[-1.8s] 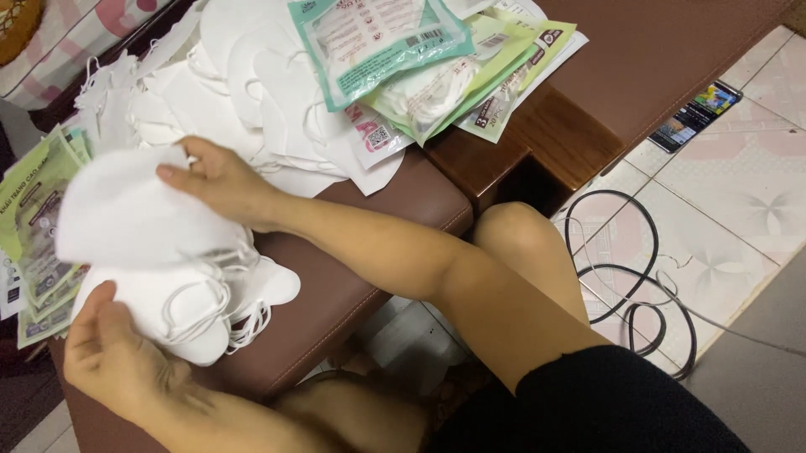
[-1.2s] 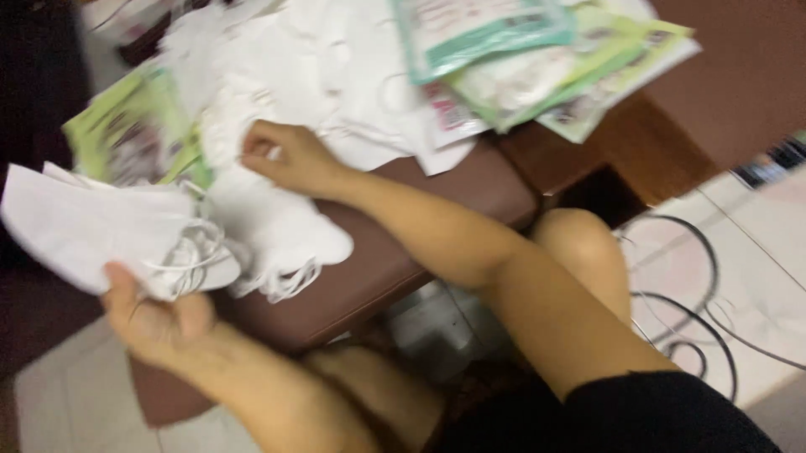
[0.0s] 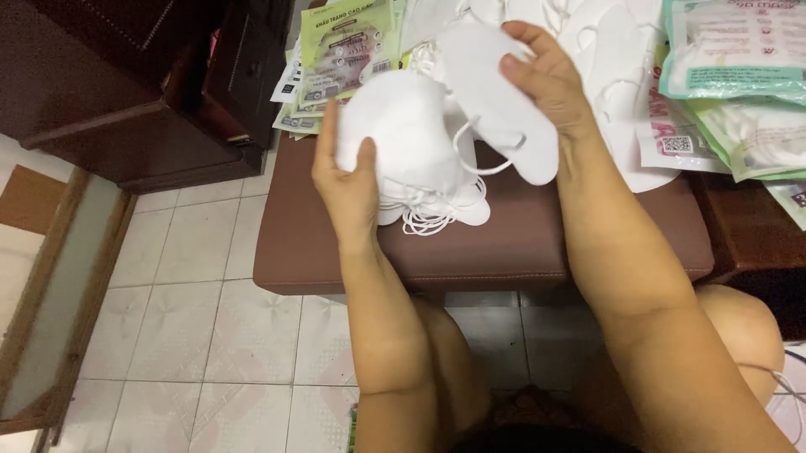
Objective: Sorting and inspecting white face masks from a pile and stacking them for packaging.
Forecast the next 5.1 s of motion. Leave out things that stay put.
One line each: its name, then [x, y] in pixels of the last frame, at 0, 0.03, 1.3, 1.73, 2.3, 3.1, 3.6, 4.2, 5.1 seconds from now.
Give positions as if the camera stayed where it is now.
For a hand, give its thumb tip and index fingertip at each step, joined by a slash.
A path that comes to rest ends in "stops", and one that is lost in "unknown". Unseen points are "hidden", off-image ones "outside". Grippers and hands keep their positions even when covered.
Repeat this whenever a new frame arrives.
stack of white face masks: [398, 136] [401, 135] [356, 122] [373, 137] [410, 150] [360, 122] [394, 134] [408, 149] [371, 124]
white face mask: [500, 98] [489, 102] [356, 112] [373, 128] hidden hidden hidden hidden hidden
white face mask: hidden hidden [440, 155] [475, 51] [423, 129] [360, 109] [394, 124] hidden hidden
white face mask: hidden hidden hidden hidden hidden [440, 166] [506, 37] [418, 128] [370, 111]
left hand: [369, 150]/[332, 103] [374, 150]/[347, 107] [307, 132]/[312, 133] [343, 136]/[343, 141] [389, 135]/[378, 126] [317, 128]/[314, 127] [351, 135]/[345, 129] [379, 130]/[372, 123] [346, 150]/[345, 133]
right hand: [505, 70]/[508, 27] [496, 77]/[500, 33] [459, 142]/[461, 129] [524, 46]/[530, 36] [460, 97]/[463, 91] [454, 155]/[455, 137] [527, 39]/[534, 21] [451, 114]/[456, 107] [463, 153]/[466, 133]

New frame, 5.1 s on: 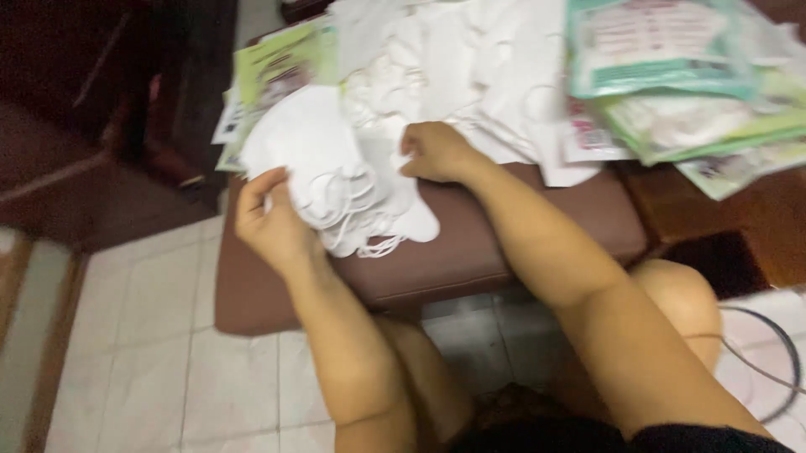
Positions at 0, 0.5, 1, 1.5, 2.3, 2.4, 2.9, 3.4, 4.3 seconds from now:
stack of white face masks: [309, 157] [314, 161] [355, 178] [356, 165] [254, 154] [255, 154] [306, 152] [317, 152] [268, 156]
white face mask: [390, 176] [402, 95] [375, 140] [371, 146] [251, 149] [252, 150] [305, 143] [309, 147] hidden
white face mask: hidden hidden hidden hidden [367, 171] [367, 171] [397, 153] [364, 82] [267, 145]
left hand: [287, 185]/[283, 169] [290, 191]/[297, 173] [327, 168]/[311, 135] [360, 131]/[296, 126] [256, 163]/[251, 159] [256, 160]/[244, 158] [304, 151]/[271, 153] [305, 163]/[288, 150] [237, 162]/[234, 160]
right hand: [407, 172]/[407, 153] [447, 65]/[452, 54] [404, 101]/[409, 99] [394, 100]/[406, 94] [390, 165]/[396, 138] [393, 161]/[399, 134] [407, 151]/[414, 138] [408, 98]/[406, 82] [371, 173]/[377, 126]

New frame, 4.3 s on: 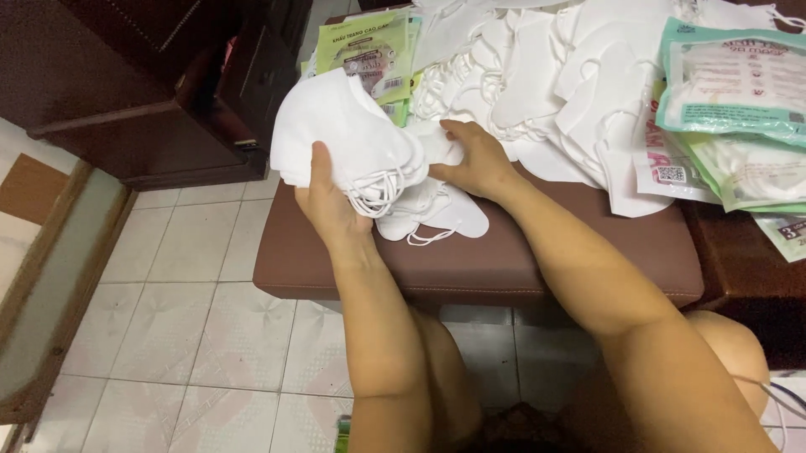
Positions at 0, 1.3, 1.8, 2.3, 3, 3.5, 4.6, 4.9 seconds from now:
stack of white face masks: [343, 136] [346, 135] [386, 158] [410, 158] [356, 140] [357, 140] [335, 137] [339, 133]
white face mask: [343, 126] [346, 126] [386, 150] hidden hidden hidden hidden hidden
white face mask: [431, 164] [431, 164] [471, 92] [415, 141] [353, 130] [355, 131] hidden hidden
white face mask: hidden hidden hidden hidden [430, 162] [433, 161] [335, 127] [339, 126]
left hand: [315, 137]/[310, 135] [321, 137]/[313, 136] [359, 159]/[328, 116] [364, 132]/[363, 120] [325, 150]/[320, 136] [326, 147]/[322, 135] [296, 147]/[285, 141] [298, 144]/[291, 139]
right hand: [432, 170]/[445, 125] [429, 169]/[435, 138] [517, 88]/[518, 68] [457, 126]/[462, 99] [437, 164]/[447, 127] [441, 155]/[434, 140] [432, 169]/[441, 133] [430, 170]/[437, 143]

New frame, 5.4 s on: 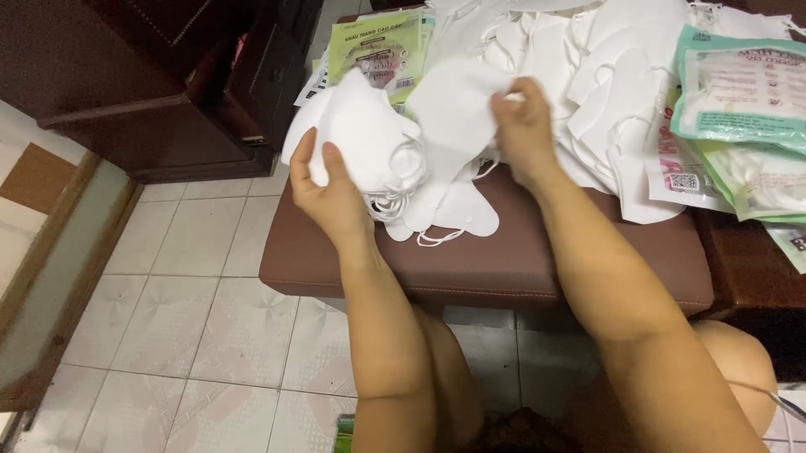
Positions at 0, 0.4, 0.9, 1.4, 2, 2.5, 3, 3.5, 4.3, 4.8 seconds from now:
stack of white face masks: [359, 141] [414, 161] [383, 140] [378, 141] [399, 147] [420, 165] [410, 162] [427, 161] [443, 180] [441, 177]
white face mask: [453, 116] [431, 144] [386, 132] [384, 133] [405, 142] [417, 158] hidden hidden hidden hidden
white face mask: hidden hidden hidden hidden [456, 151] [491, 129] [417, 157] [429, 157] hidden hidden
white face mask: hidden hidden hidden hidden hidden hidden hidden [489, 181] [487, 144] [486, 154]
left hand: [330, 149]/[315, 131] [384, 140]/[387, 127] [358, 140]/[327, 126] [350, 139]/[333, 135] [367, 142]/[359, 142] [399, 161]/[403, 145] [390, 145]/[387, 147] [401, 146]/[398, 148] [423, 141]/[437, 143] [437, 142]/[463, 155]
right hand: [497, 99]/[503, 94] [475, 111]/[478, 110] [457, 130]/[459, 121] [438, 165]/[452, 139] [455, 137]/[463, 132] [527, 123]/[530, 117] [487, 169]/[496, 159] [495, 182]/[493, 173] [519, 169]/[520, 168] [485, 209]/[482, 185]

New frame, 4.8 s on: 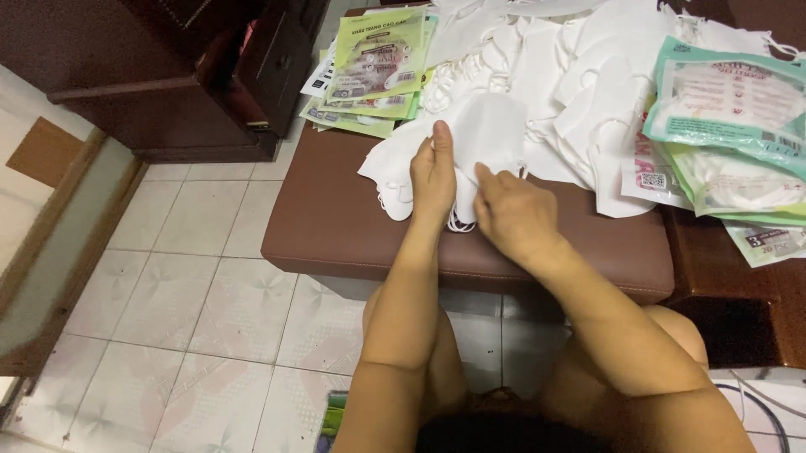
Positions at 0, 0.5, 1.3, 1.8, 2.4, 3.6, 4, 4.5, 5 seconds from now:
stack of white face masks: [441, 161] [443, 162] [454, 164] [455, 170] [455, 182] [373, 144] [405, 152] [413, 156] [442, 160]
white face mask: [485, 141] [457, 151] hidden hidden hidden hidden hidden hidden hidden
white face mask: [604, 151] [604, 151] [473, 159] [474, 166] hidden hidden hidden hidden hidden
white face mask: hidden hidden [603, 130] [601, 134] [545, 232] [371, 132] [406, 140] [416, 144] hidden
white face mask: hidden hidden hidden hidden hidden [473, 165] [473, 165] [531, 114] [487, 144]
left hand: [438, 127]/[463, 142] [433, 136]/[424, 132] [439, 150]/[452, 131] [440, 157]/[467, 154] [518, 188]/[515, 148] [319, 141]/[307, 131] [352, 131]/[354, 115] [374, 144]/[382, 128] [466, 146]/[455, 133]
right hand: [481, 194]/[480, 172] [531, 179]/[535, 167] [610, 177]/[611, 156] [594, 172]/[595, 162] [541, 197]/[556, 184] [505, 181]/[510, 165] [477, 208]/[472, 177] [558, 139]/[557, 133] [493, 186]/[485, 179]

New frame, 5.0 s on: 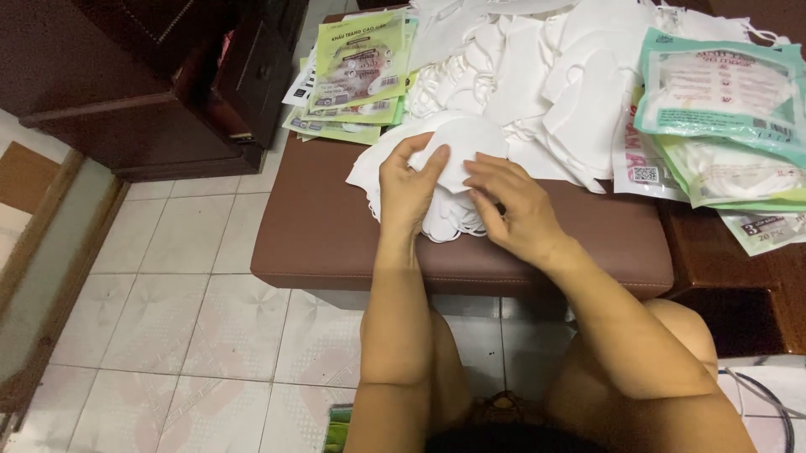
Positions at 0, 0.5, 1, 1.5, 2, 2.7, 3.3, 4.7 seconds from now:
stack of white face masks: [422, 166] [363, 144] [366, 149] [419, 168] [358, 138] [365, 140] [372, 142] [360, 140]
white face mask: [463, 151] [370, 138] [371, 145] hidden hidden hidden hidden hidden
white face mask: hidden [448, 179] [467, 148] [456, 147] [358, 126] [363, 128] [370, 132] hidden
white face mask: hidden hidden hidden hidden [454, 180] [454, 180] [462, 185] [363, 131]
left hand: [444, 150]/[433, 138] [327, 146]/[317, 140] [327, 145]/[321, 141] [408, 140]/[420, 126] [329, 150]/[309, 134] [331, 148]/[326, 136] [340, 148]/[336, 136] [332, 149]/[327, 133]
right hand: [474, 191]/[465, 184] [460, 202]/[463, 177] [488, 167]/[485, 165] [467, 192]/[457, 174] [457, 205]/[461, 175] [470, 207]/[465, 191] [485, 205]/[482, 186] [467, 173]/[473, 150]

